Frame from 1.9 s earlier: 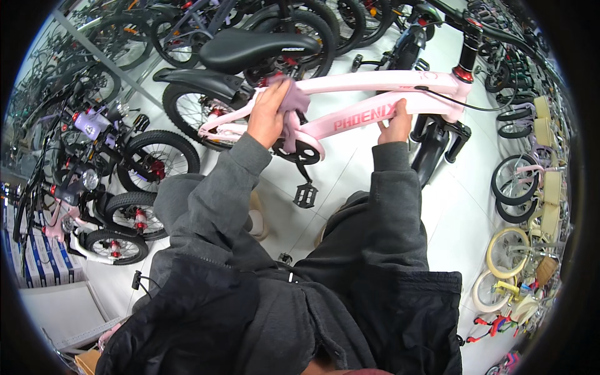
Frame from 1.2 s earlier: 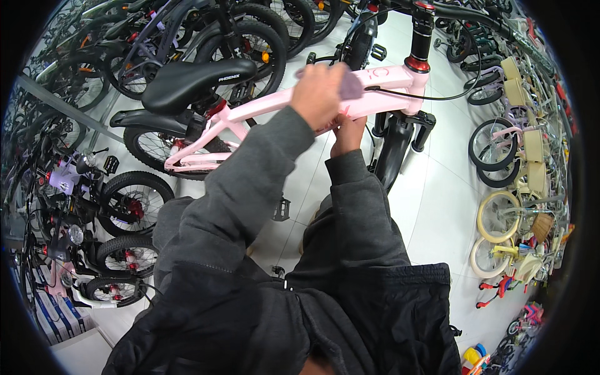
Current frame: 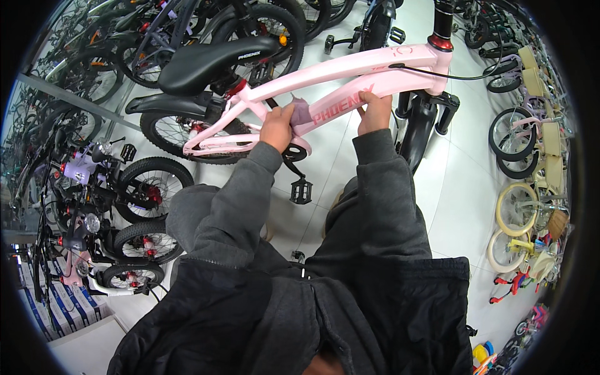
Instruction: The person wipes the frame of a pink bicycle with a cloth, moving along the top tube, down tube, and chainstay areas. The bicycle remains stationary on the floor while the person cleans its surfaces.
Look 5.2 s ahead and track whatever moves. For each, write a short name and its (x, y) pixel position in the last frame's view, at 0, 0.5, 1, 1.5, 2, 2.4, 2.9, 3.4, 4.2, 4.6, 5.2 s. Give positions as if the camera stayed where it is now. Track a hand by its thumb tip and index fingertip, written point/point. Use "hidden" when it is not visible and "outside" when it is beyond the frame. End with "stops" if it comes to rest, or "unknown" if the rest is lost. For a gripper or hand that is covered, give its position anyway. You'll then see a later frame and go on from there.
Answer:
purple cleaning cloth: (300, 112) (362, 90) (340, 95) (308, 115) (344, 99) (298, 121) (331, 98) (300, 119) (322, 107) (300, 119) (306, 116)
left hand: (285, 125)/(292, 107) (353, 105)/(355, 75) (325, 118)/(343, 96) (308, 128)/(309, 115) (328, 124)/(348, 105) (289, 121)/(294, 104) (321, 114)/(330, 91) (294, 127)/(298, 106) (317, 119)/(321, 93) (295, 124)/(296, 101) (300, 122)/(303, 102)
right hand: (361, 93)/(374, 80) (388, 81)/(375, 74) (402, 85)/(378, 76) (394, 84)/(377, 76) (398, 84)/(377, 76) (392, 83)/(377, 77) (394, 82)/(378, 76) (403, 82)/(387, 76) (399, 82)/(386, 77) stops

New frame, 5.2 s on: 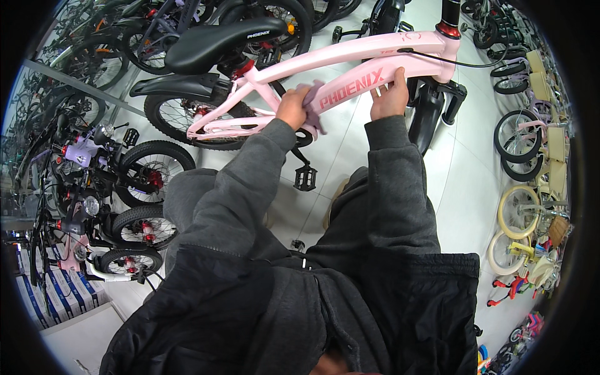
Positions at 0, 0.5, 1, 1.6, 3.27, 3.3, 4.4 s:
purple cleaning cloth: (312, 103) (309, 109) (328, 103) (314, 85) (340, 59) (326, 63) (426, 36)
left hand: (306, 109)/(310, 89) (301, 112)/(306, 106) (323, 107)/(319, 81) (310, 85)/(307, 59) (339, 73)/(345, 47) (322, 77)/(327, 51) (427, 61)/(434, 41)
right hand: (402, 69)/(392, 64) (398, 73)/(387, 69) (413, 84)/(397, 86) (409, 78)/(398, 80) (404, 78)/(394, 75) (404, 79)/(394, 75) (386, 76)/(391, 65)

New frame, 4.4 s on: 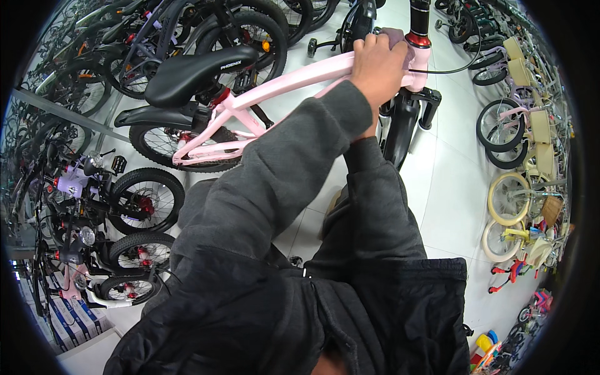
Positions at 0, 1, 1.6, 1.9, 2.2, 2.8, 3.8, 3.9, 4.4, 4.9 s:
purple cleaning cloth: (397, 45) (268, 110) (299, 164) (281, 140) (252, 121) (291, 110) (351, 89) (352, 90) (283, 127) (285, 126)
left hand: (399, 71)/(405, 49) (237, 88)/(252, 82) (296, 168)/(308, 147) (268, 120)/(276, 119) (248, 113)/(251, 109) (292, 118)/(287, 102) (361, 97)/(333, 74) (358, 100)/(334, 72) (278, 134)/(275, 117) (288, 134)/(282, 110)
right hand: (360, 89)/(364, 77) (357, 93)/(357, 88) (359, 93)/(359, 90) (358, 94)/(358, 89) (357, 94)/(357, 89) (352, 93)/(354, 87) (377, 88)/(365, 87) (377, 87)/(364, 87) (371, 88)/(362, 89) (363, 87)/(357, 87)

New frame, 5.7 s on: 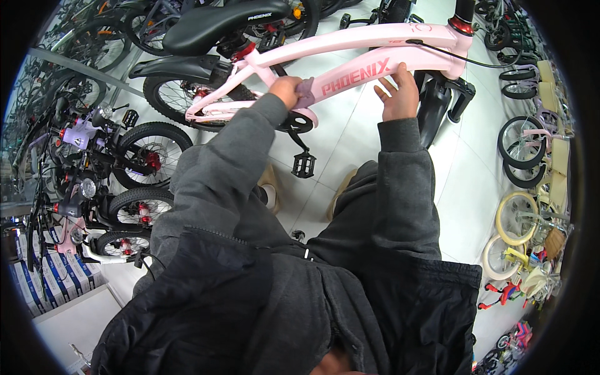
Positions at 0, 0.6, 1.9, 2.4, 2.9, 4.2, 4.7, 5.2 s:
purple cleaning cloth: (304, 93) (291, 103) (222, 110) (195, 96) (224, 94) (211, 117) (250, 121) (263, 133)
left hand: (300, 95)/(302, 83) (311, 120)/(310, 115) (217, 107)/(217, 101) (193, 104)/(190, 93) (222, 102)/(220, 86) (214, 119)/(206, 115) (256, 123)/(245, 115) (267, 141)/(261, 130)
right hand: (404, 65)/(393, 65) (402, 64)/(391, 62) (405, 65)/(397, 64) (402, 62)/(397, 64) (394, 63)/(395, 61) (396, 64)/(399, 63) (394, 64)/(394, 63) (390, 64)/(393, 63)

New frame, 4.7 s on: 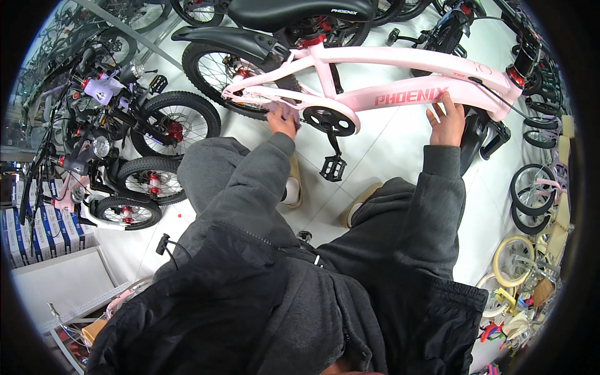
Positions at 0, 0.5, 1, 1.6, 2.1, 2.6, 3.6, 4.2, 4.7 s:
purple cleaning cloth: (286, 112) (297, 128) (310, 126) (265, 93) (341, 102) (338, 107) (253, 109) (292, 113) (253, 112)
left hand: (292, 116)/(282, 105) (299, 136)/(295, 125) (310, 126)/(307, 124) (267, 100)/(257, 90) (338, 120)/(348, 108) (337, 120)/(344, 112) (261, 110)/(251, 103) (294, 125)/(294, 108) (259, 112)/(249, 106)

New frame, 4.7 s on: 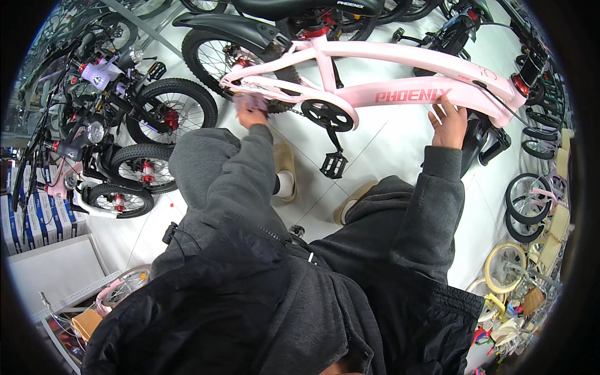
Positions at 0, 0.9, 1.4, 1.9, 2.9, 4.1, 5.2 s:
purple cleaning cloth: (251, 103) (322, 75) (397, 42) (458, 60) (349, 51) (300, 53) (272, 65)
left hand: (257, 103)/(248, 96) (316, 91)/(319, 72) (395, 46)/(405, 42) (456, 68)/(459, 58) (341, 55)/(360, 45) (299, 47)/(295, 40) (274, 74)/(277, 59)

